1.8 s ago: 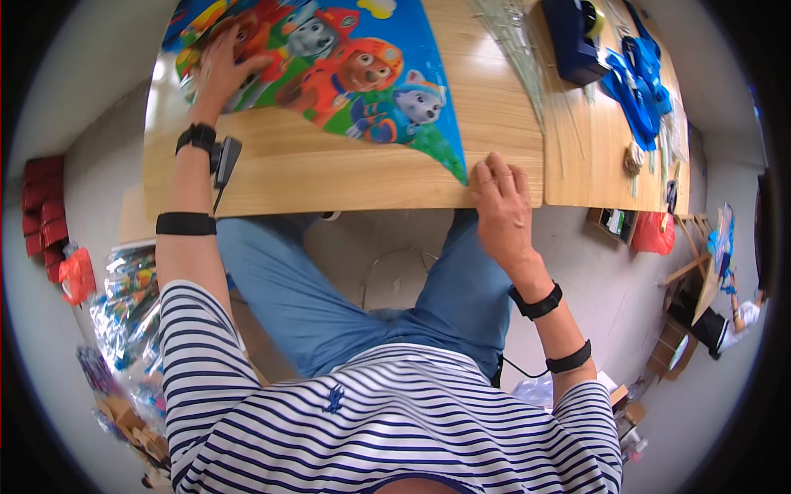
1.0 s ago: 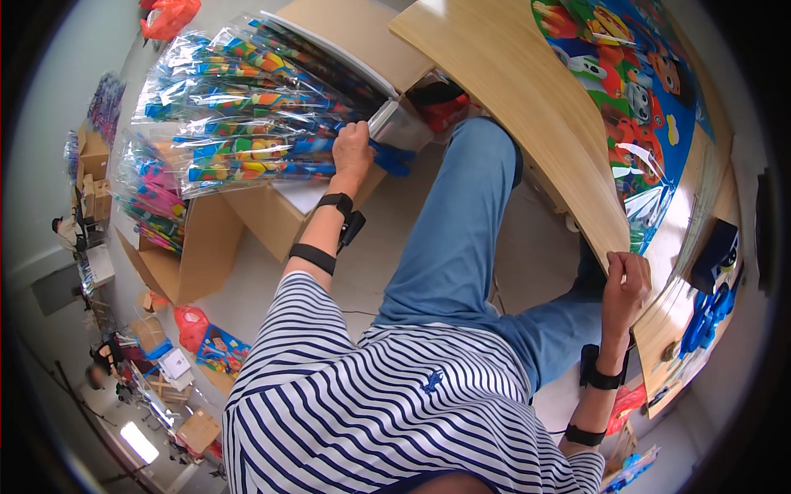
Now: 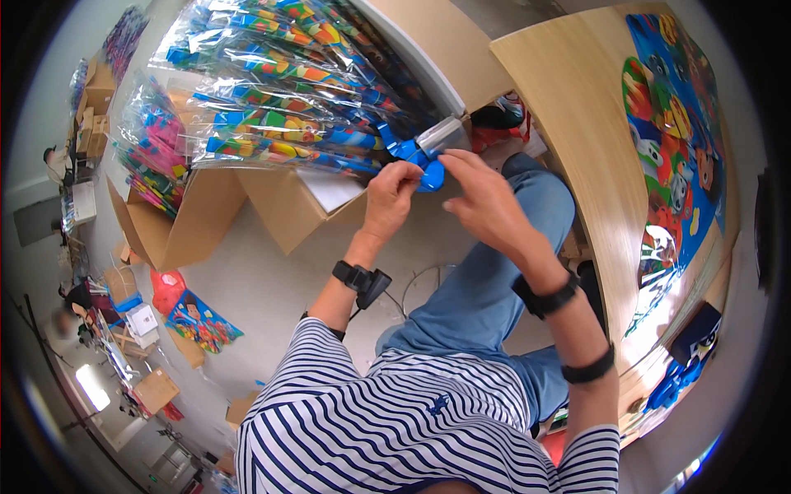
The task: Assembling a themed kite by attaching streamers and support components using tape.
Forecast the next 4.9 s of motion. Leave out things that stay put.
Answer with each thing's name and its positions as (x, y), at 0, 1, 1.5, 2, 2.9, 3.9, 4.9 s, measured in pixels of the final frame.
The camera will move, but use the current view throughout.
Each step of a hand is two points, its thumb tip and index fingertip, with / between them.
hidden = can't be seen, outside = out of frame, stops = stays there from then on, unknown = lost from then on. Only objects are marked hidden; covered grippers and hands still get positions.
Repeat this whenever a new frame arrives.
blue cartoon-printed kite sail: (682, 167) (682, 167) (682, 167) (682, 167) (697, 209) (690, 224) (690, 224)
blue plastic streamer: (423, 168) (496, 211) (600, 282) (623, 398) (602, 422) (611, 339) (581, 340)
blue plastic streamer: hidden (476, 171) (630, 229) (625, 195) (682, 165) stops
left hand: (417, 179)/(418, 175) (445, 158)/(447, 159) (623, 210)/(620, 200) (678, 197)/(679, 189) (643, 278)/(666, 261) (636, 337)/(643, 328) (592, 334)/(617, 325)
right hand: (453, 198)/(445, 162) (525, 204)/(522, 217) (632, 300)/(621, 302) (629, 405)/(626, 400) (625, 424)/(625, 411) (599, 350)/(593, 351) (579, 343)/(572, 344)

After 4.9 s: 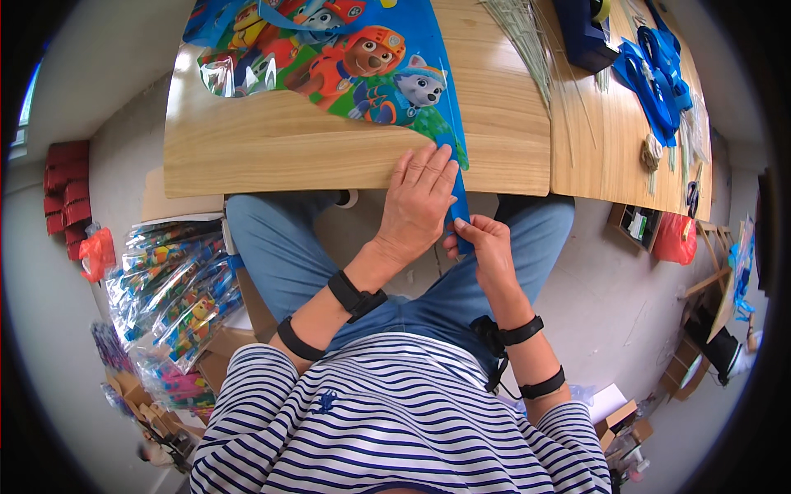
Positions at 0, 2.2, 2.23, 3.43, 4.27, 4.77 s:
blue plastic streamer: (460, 212) (462, 183) (462, 183) (452, 185) stops
right hand: (457, 219)/(452, 229) (463, 147)/(465, 142) (460, 145)/(462, 140) (602, 38)/(606, 46) (596, 70)/(593, 69) (597, 66)/(600, 65)

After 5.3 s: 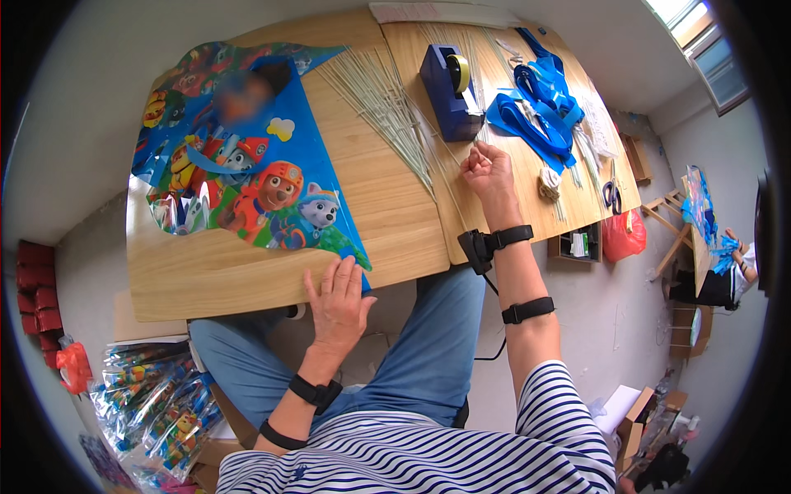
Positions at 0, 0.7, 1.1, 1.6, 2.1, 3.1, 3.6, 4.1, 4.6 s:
blue cartoon-printed kite sail: (237, 148) (237, 148) (237, 148) (237, 148) (237, 148) (237, 148) (237, 148) (234, 163) (249, 170)
blue plastic streamer: (365, 283) (366, 284) (374, 279) (364, 256) (365, 253) (363, 250) (364, 253) (369, 250) (423, 253)
piece of clear tape: (477, 143) (479, 144) (387, 192) (341, 244) (343, 245) (355, 246) (355, 246) hidden hidden
left hand: (369, 302)/(356, 270) (370, 303)/(358, 271) (376, 299)/(360, 266) (381, 299)/(364, 267) (381, 299)/(364, 266) (382, 301)/(366, 268) (381, 299)/(365, 269) (385, 297)/(370, 267) (245, 209)/(237, 184)
right hand: (476, 143)/(476, 140) (474, 144)/(474, 145) (387, 193)/(389, 190) (349, 239)/(351, 239) (352, 236)/(352, 236) (355, 226)/(347, 215) (356, 240)/(365, 227) (350, 215)/(363, 204) (406, 197)/(403, 197)

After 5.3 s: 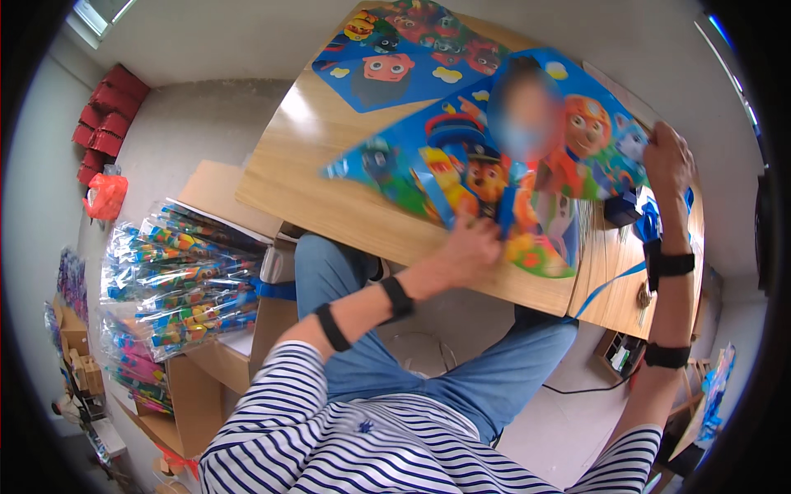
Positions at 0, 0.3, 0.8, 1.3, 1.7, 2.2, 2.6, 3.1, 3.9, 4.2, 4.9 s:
blue cartoon-printed kite sail: (501, 148) (478, 148) (481, 169) stops
blue plastic streamer: (606, 284) (549, 280) (557, 282) stops
blue plastic streamer: (435, 198) (508, 260) (411, 265) (449, 305) (434, 321) (410, 293) (394, 310) (389, 315) (390, 320) (389, 321) (400, 249)
left hand: (478, 247)/(488, 241) (472, 264)/(485, 253) (402, 278)/(404, 272) (441, 334)/(441, 327) (411, 334)/(419, 324) (374, 268)/(373, 252) (397, 284)/(401, 260) stops
right hand: (657, 146)/(654, 140) (544, 151)/(550, 146) (488, 221)/(483, 232) (468, 306)/(451, 312) (438, 335)/(424, 334) (406, 274)/(399, 276) (388, 297)/(382, 294) (387, 298)/(375, 299) (389, 296)/(377, 298) (386, 297)/(376, 298) (414, 245)/(420, 241)

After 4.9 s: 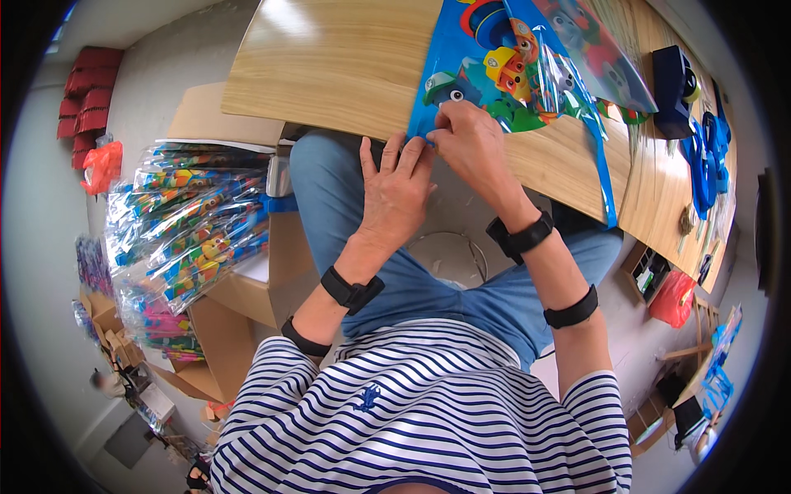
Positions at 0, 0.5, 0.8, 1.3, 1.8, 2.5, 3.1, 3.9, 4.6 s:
blue plastic streamer: (423, 138) (424, 144) (421, 142) (419, 139) (423, 138) (421, 143) (419, 142) (402, 142) (403, 143)
left hand: (426, 185)/(430, 149) (424, 197)/(428, 160) (425, 199)/(430, 162) (425, 190)/(431, 151) (428, 191)/(431, 148) (433, 204)/(432, 171) (435, 200)/(430, 179) (416, 206)/(408, 191) (417, 205)/(409, 191)
right hand: (440, 132)/(447, 127) (435, 133)/(447, 127) (433, 134)/(444, 127) (552, 111)/(552, 112) (465, 123)/(477, 119) (432, 130)/(445, 123) (435, 120)/(443, 114) (681, 108)/(679, 113) (671, 133)/(666, 130)

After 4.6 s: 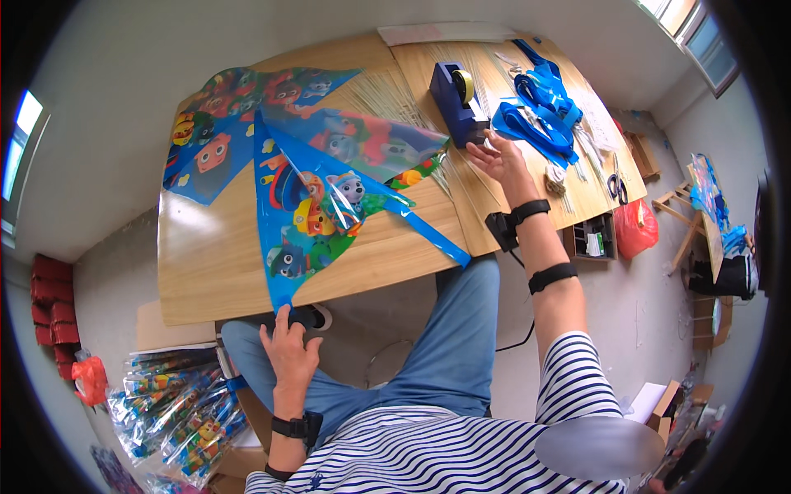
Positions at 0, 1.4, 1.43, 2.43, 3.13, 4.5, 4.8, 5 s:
piece of clear tape: (482, 136) (299, 270) (290, 275) (289, 296) (295, 286) stops
left hand: (318, 342)/(304, 336) (327, 336)/(316, 331) stops
right hand: (489, 134)/(486, 137) (306, 262)/(313, 259) (299, 271)/(304, 267) (292, 289)/(296, 287) (296, 275)/(298, 275) stops

